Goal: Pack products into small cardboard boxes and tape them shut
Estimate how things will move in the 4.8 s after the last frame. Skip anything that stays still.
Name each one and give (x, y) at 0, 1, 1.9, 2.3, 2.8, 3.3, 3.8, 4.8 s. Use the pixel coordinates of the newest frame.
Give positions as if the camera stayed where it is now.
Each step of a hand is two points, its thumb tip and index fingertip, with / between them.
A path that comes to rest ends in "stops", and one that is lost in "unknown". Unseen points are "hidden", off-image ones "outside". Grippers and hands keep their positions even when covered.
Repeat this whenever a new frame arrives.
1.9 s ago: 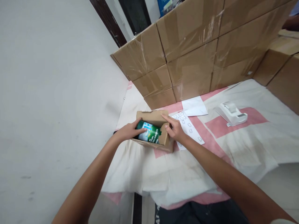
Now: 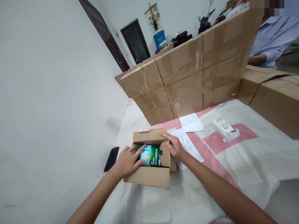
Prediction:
small cardboard box: (150, 158) (157, 167) (158, 168) (161, 169) (161, 169) (157, 177) (161, 172) (151, 162)
green bottle: (149, 156) (155, 167) (156, 167) (160, 171) (160, 171) (158, 178) (160, 177) (151, 167)
left hand: (143, 159)/(145, 145) (146, 179)/(149, 157) (143, 176)/(150, 163) (151, 184)/(150, 165) (152, 183)/(150, 166) (129, 193)/(131, 199) (136, 190)/(138, 165) (125, 164)/(125, 162)
right hand: (166, 143)/(159, 134) (169, 141)/(160, 137) (170, 141)/(160, 136) (172, 141)/(161, 138) (171, 141)/(162, 140) (170, 142)/(161, 140) (170, 142)/(161, 140) (169, 141)/(161, 133)

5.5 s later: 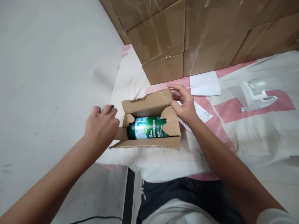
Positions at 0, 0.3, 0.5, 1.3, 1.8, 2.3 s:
green bottle: (148, 129) (149, 128) (146, 129) (148, 129) (155, 133) (150, 129)
left hand: (113, 123)/(113, 131) (129, 133)/(134, 131) (118, 128)/(111, 130) (134, 138)/(135, 122) (155, 137)/(156, 127) (117, 115)/(116, 107)
right hand: (169, 101)/(168, 88) (169, 101)/(167, 88) (169, 102)/(167, 89) (170, 104)/(166, 90) (170, 105)/(163, 90) (168, 102)/(161, 95)

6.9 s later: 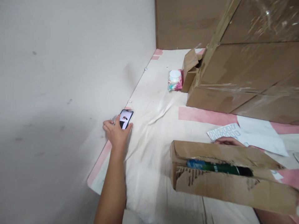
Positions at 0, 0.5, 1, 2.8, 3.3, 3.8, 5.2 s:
white sheet with small rectangular labels: (227, 134) (227, 134) (227, 134) (216, 130) (218, 133) (222, 136) (225, 148)
left hand: (130, 124)/(120, 116) (129, 121)/(112, 114) (124, 125)/(114, 117) unknown

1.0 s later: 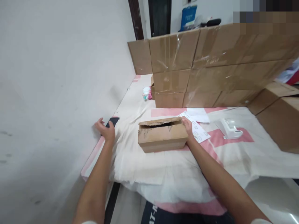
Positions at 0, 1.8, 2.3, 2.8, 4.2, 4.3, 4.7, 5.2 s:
white sheet with small rectangular labels: (196, 129) (186, 123) (187, 125) (188, 126) (194, 135) stops

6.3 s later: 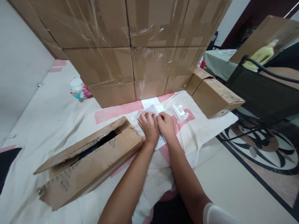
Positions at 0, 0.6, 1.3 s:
white sheet with small rectangular labels: (150, 126) (156, 126) (156, 128)

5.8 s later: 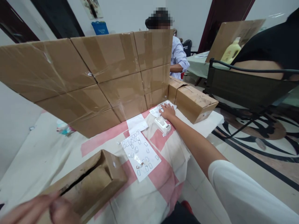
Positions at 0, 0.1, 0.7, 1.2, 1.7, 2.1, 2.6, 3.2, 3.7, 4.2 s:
right hand: (160, 110)/(161, 105) (160, 110)/(162, 105) (161, 109)/(164, 105) (159, 109)/(161, 105) (163, 103)/(161, 101) (156, 110)/(155, 107) (158, 109)/(158, 106) (158, 110)/(157, 105) (159, 106)/(159, 107) (161, 104)/(158, 103)

